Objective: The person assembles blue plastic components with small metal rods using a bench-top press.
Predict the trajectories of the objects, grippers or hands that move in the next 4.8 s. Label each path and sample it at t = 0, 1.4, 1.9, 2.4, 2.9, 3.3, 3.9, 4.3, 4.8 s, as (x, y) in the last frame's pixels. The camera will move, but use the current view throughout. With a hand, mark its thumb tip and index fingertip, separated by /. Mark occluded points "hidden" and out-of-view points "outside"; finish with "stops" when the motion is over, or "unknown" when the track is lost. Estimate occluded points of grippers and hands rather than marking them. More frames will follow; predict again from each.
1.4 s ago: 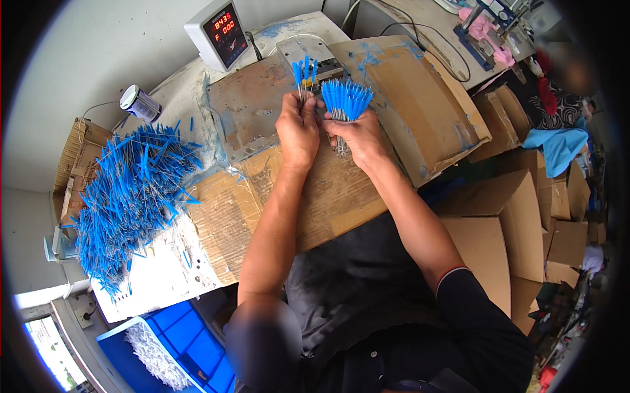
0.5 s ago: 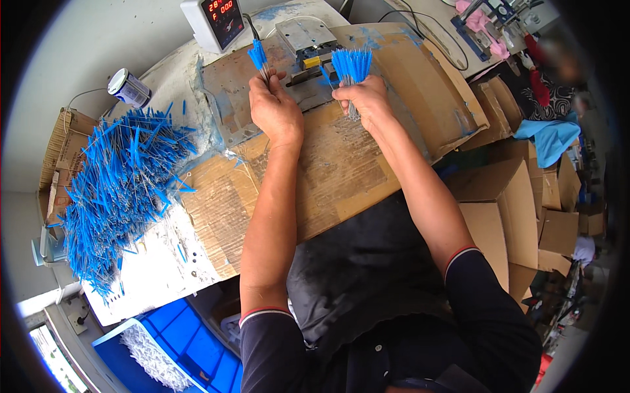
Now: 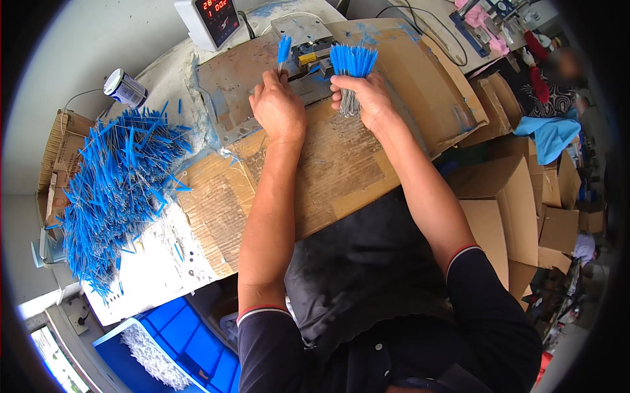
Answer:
small bunch of blue-tipped metal rods: (283, 55) (293, 57) (293, 54) (302, 50) (270, 49) (269, 52) (303, 58) (308, 63) (280, 58)
large bundle of blue-tipped metal rods: (351, 74) (342, 73) (344, 67) (337, 86) (342, 69) (340, 68) (351, 73) (348, 69) (344, 66)
left hand: (284, 76)/(281, 77) (286, 82)/(284, 78) (287, 74)/(285, 74) (301, 73)/(301, 72) (278, 71)/(278, 73) (272, 73)/(271, 73) (292, 81)/(291, 77) (292, 85)/(291, 82) (272, 78)/(268, 81)
right hand: (332, 82)/(338, 81) (330, 84)/(335, 84) (328, 75)/(332, 73) (319, 91)/(322, 86) (328, 80)/(333, 77) (326, 77)/(329, 73) (331, 86)/(338, 83) (329, 84)/(336, 80) (325, 79)/(334, 77)

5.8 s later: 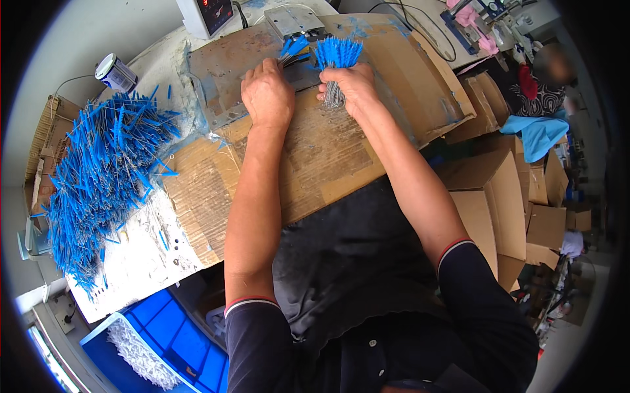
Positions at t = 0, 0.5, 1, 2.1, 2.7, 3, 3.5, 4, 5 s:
small bunch of blue-tipped metal rods: (290, 51) (275, 47) (289, 47) (280, 45) (287, 47) (290, 50) (274, 38) (283, 38) (254, 40)
large bundle of blue-tipped metal rods: (336, 66) (334, 58) (339, 60) (337, 60) (339, 66) (339, 65) (331, 71) (330, 79) (336, 63)
left hand: (278, 69)/(275, 69) (264, 72)/(262, 71) (278, 65)/(274, 67) (264, 71)/(263, 69) (277, 67)/(273, 70) (279, 68)/(276, 70) (279, 61)/(276, 65) (290, 56)/(295, 58) (261, 59)/(258, 63)
right hand: (321, 73)/(327, 71) (316, 70)/(323, 70) (322, 64)/(325, 65) (316, 70)/(322, 70) (320, 71)/(326, 70) (320, 73)/(326, 71) (313, 82)/(319, 78) (313, 89)/(317, 87) (318, 70)/(324, 70)

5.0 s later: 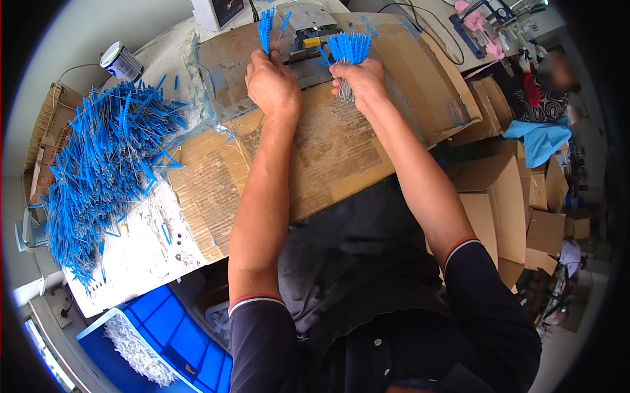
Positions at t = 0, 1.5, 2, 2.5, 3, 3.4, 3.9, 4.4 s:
small bunch of blue-tipped metal rods: (267, 33) (293, 39) (300, 37) (304, 45) (300, 42) (292, 39) (301, 41) (308, 47)
left hand: (274, 53)/(270, 56) (283, 62)/(280, 60) (289, 57)/(287, 58) (291, 68)/(290, 63) (285, 68)/(282, 64) (281, 56)/(276, 60) (290, 58)/(284, 61) (291, 64)/(289, 62)

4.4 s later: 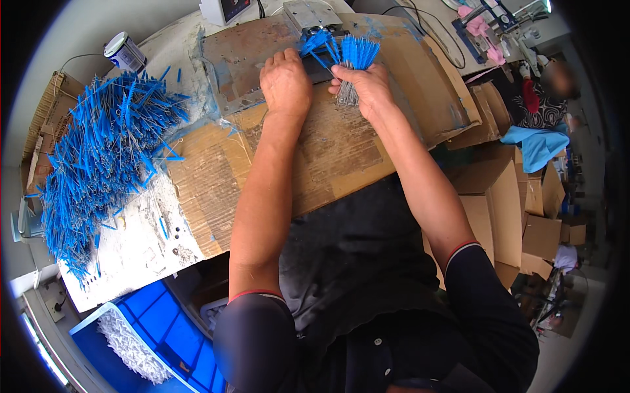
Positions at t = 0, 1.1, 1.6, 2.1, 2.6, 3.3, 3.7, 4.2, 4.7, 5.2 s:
small bunch of blue-tipped metal rods: (313, 45) (308, 40) (311, 44) (297, 36) (309, 41) (297, 40) (307, 40) (311, 42) (307, 43) (303, 40)
left hand: (296, 62)/(293, 60) (290, 62)/(289, 58) (291, 66)/(291, 62) (281, 62)/(280, 59) (293, 63)/(290, 59) (282, 65)/(281, 63) (287, 62)/(288, 59) (291, 64)/(291, 60) (289, 66)/(288, 60) (286, 62)/(284, 60)

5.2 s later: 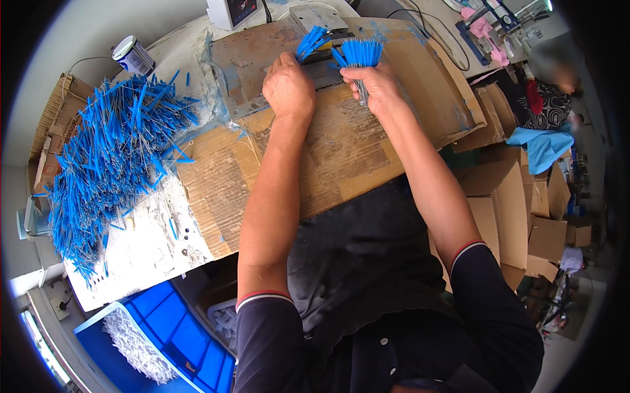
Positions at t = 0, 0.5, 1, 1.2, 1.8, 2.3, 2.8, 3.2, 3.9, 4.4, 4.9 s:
small bunch of blue-tipped metal rods: (310, 44) (312, 42) (317, 47) (322, 51) (306, 43) (315, 45) (318, 48) (309, 45) (314, 43) (319, 47) (305, 44)

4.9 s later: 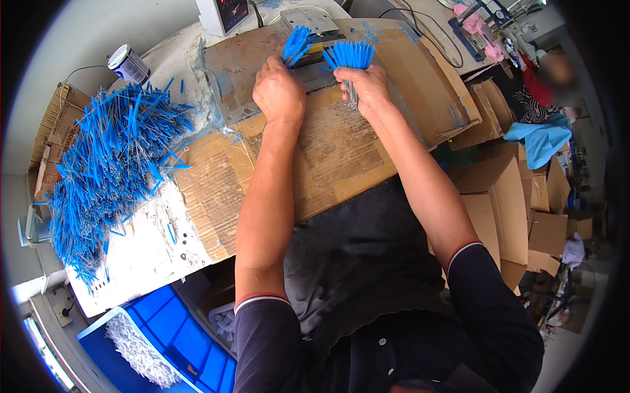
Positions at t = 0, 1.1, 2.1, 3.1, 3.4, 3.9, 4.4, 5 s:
small bunch of blue-tipped metal rods: (295, 47) (306, 50) (293, 47) (310, 53) (300, 50) (299, 46) (306, 50) (307, 53)

